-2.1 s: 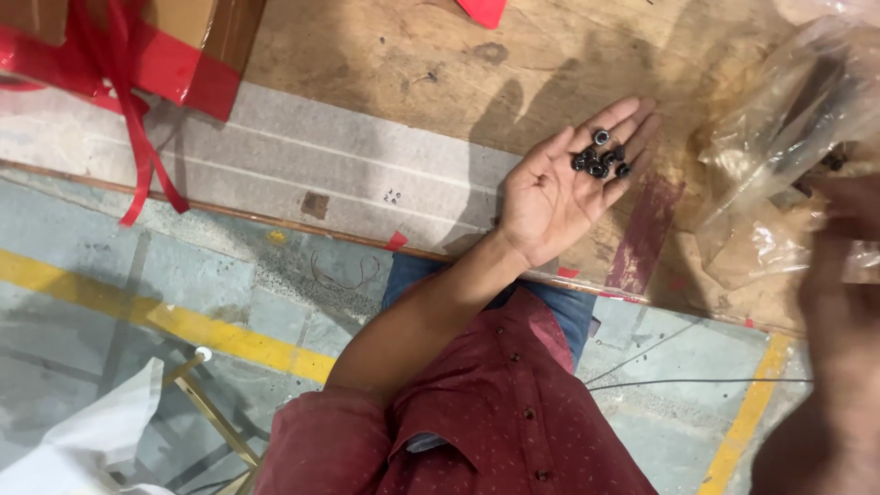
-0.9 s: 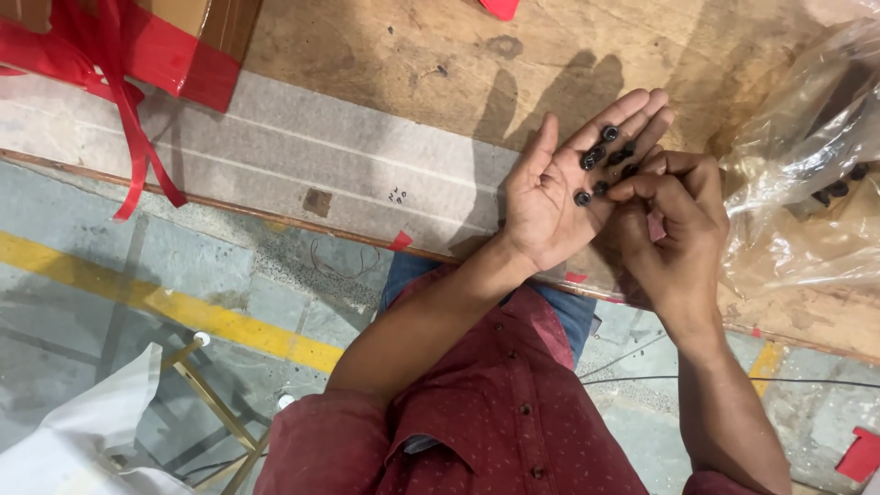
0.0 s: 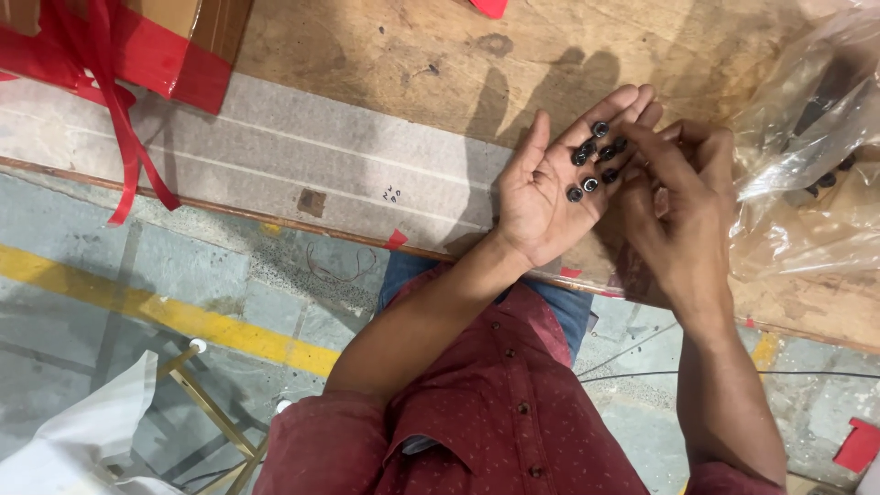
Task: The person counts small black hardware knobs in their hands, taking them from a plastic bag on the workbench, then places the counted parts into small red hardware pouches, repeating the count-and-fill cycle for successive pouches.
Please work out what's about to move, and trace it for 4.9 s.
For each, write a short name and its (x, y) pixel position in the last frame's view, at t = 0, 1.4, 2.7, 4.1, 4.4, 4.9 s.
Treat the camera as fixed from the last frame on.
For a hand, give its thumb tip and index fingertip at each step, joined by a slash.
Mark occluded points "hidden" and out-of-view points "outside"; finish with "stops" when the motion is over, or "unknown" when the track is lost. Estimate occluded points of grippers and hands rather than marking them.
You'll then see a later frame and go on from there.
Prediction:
first bunch of small black knobs: (597, 159) (602, 165) hidden (690, 198) (792, 221) (733, 150)
red zippered hardware pouch: hidden hidden hidden outside (662, 143) (619, 98)
left hand: (535, 107)/(629, 88) (542, 107)/(632, 95) (618, 135)/(669, 115) outside (713, 88)/(726, 67) (715, 119)/(695, 115)
right hand: (644, 182)/(634, 132) (669, 173)/(648, 145) (667, 143)/(637, 122) (753, 183)/(687, 151) (825, 216)/(810, 175) (768, 134)/(741, 117)

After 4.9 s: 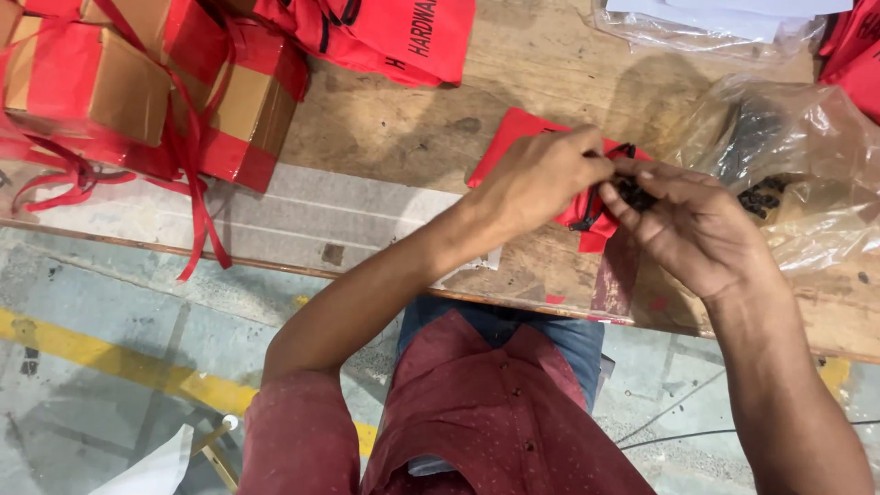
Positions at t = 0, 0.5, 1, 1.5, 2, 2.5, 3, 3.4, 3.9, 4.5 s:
red zippered hardware pouch: (547, 168) (587, 177) (687, 149) outside outside stops
left hand: (609, 169)/(601, 171) (589, 160)/(593, 150) (657, 165)/(704, 137) (499, 172)/(511, 141) (479, 165)/(485, 138) (473, 158)/(478, 135) (471, 158)/(474, 135) (467, 159)/(472, 137) (469, 152)/(475, 132) (479, 154)/(484, 137)
right hand: (652, 175)/(631, 167) (688, 86)/(578, 136) (672, 196)/(765, 116) outside outside (721, 186)/(713, 165) (752, 130)/(736, 126) (691, 132)/(683, 116) (775, 157)/(780, 146) (870, 173)/(847, 192)

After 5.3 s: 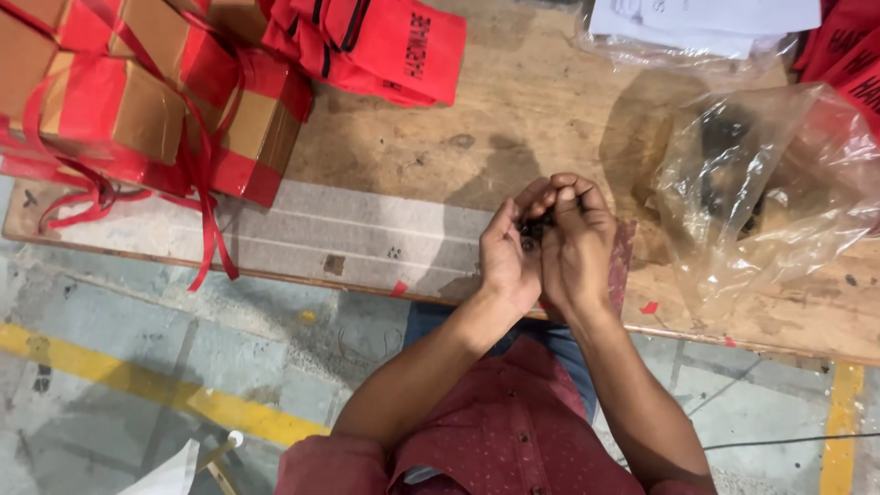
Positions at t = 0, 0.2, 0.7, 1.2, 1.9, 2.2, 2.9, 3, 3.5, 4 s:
second bunch of small black knobs: (533, 228) (528, 231) (518, 226) (522, 231) (521, 233) (519, 233) (514, 236) stops
left hand: (508, 197)/(538, 188) (495, 197)/(536, 175) (493, 205)/(533, 169) (502, 211)/(536, 172) (500, 228)/(539, 174) (493, 229)/(537, 175) (487, 233)/(530, 179) (484, 234)/(527, 180) (460, 205)/(525, 182) (453, 203)/(523, 180)
right hand: (565, 188)/(555, 182) (593, 175)/(580, 169) (609, 188)/(593, 176) (627, 186)/(595, 179) (613, 195)/(591, 182) (618, 193)/(590, 185) (586, 207)/(561, 205) (565, 217)/(542, 217) (539, 224)/(518, 223) (574, 210)/(542, 210)

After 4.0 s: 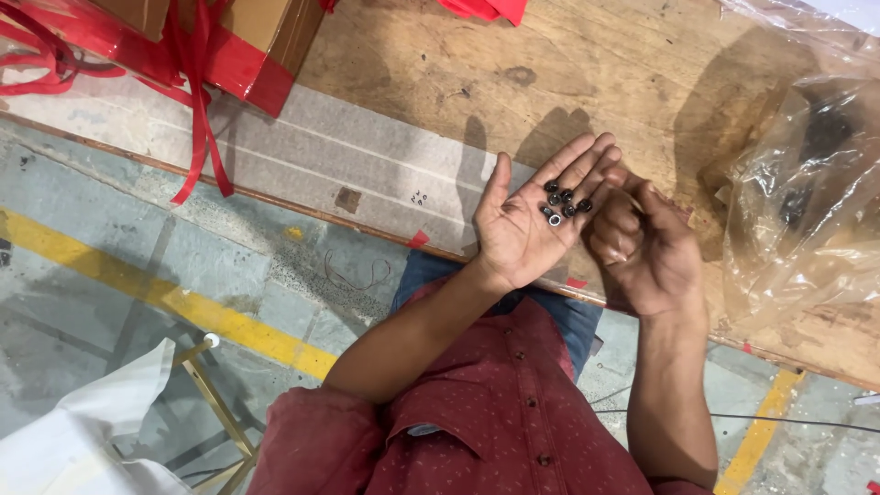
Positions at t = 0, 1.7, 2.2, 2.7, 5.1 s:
second bunch of small black knobs: (561, 202) (559, 205) (561, 208) (559, 208) (704, 240)
right hand: (648, 186)/(608, 180) (688, 223)/(654, 215) (859, 201)/(853, 189) unknown

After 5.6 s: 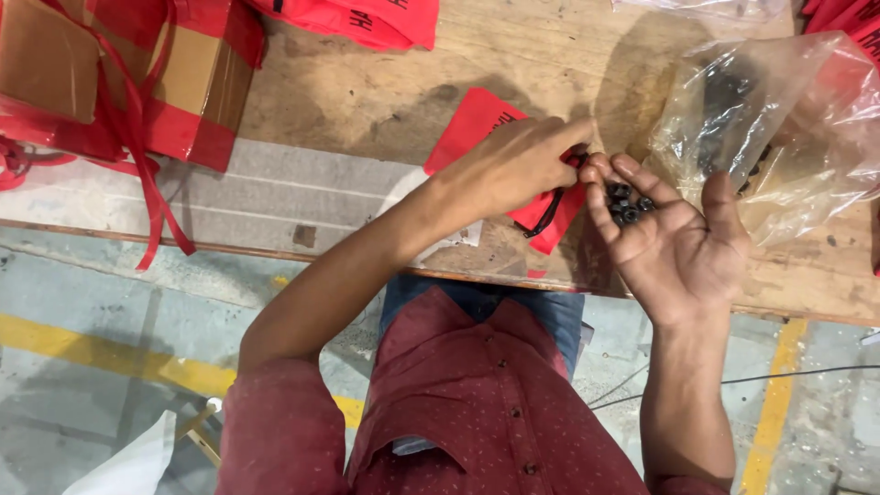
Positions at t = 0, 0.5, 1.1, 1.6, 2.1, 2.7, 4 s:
second bunch of small black knobs: (626, 203) (614, 208) (585, 191) hidden hidden hidden hidden
red zippered hardware pouch: (503, 158) (522, 150) (521, 149) (544, 151) (683, 140) outside outside
left hand: (573, 175)/(581, 142) (547, 180)/(572, 170) (573, 185)/(582, 170) (543, 164)/(570, 149) (637, 163)/(702, 124) (637, 225)/(668, 198) (561, 221)/(570, 201)
right hand: (728, 170)/(618, 162) (704, 171)/(602, 171) (676, 144)/(580, 161) (686, 90)/(557, 121) (607, 208)/(663, 152) outside outside

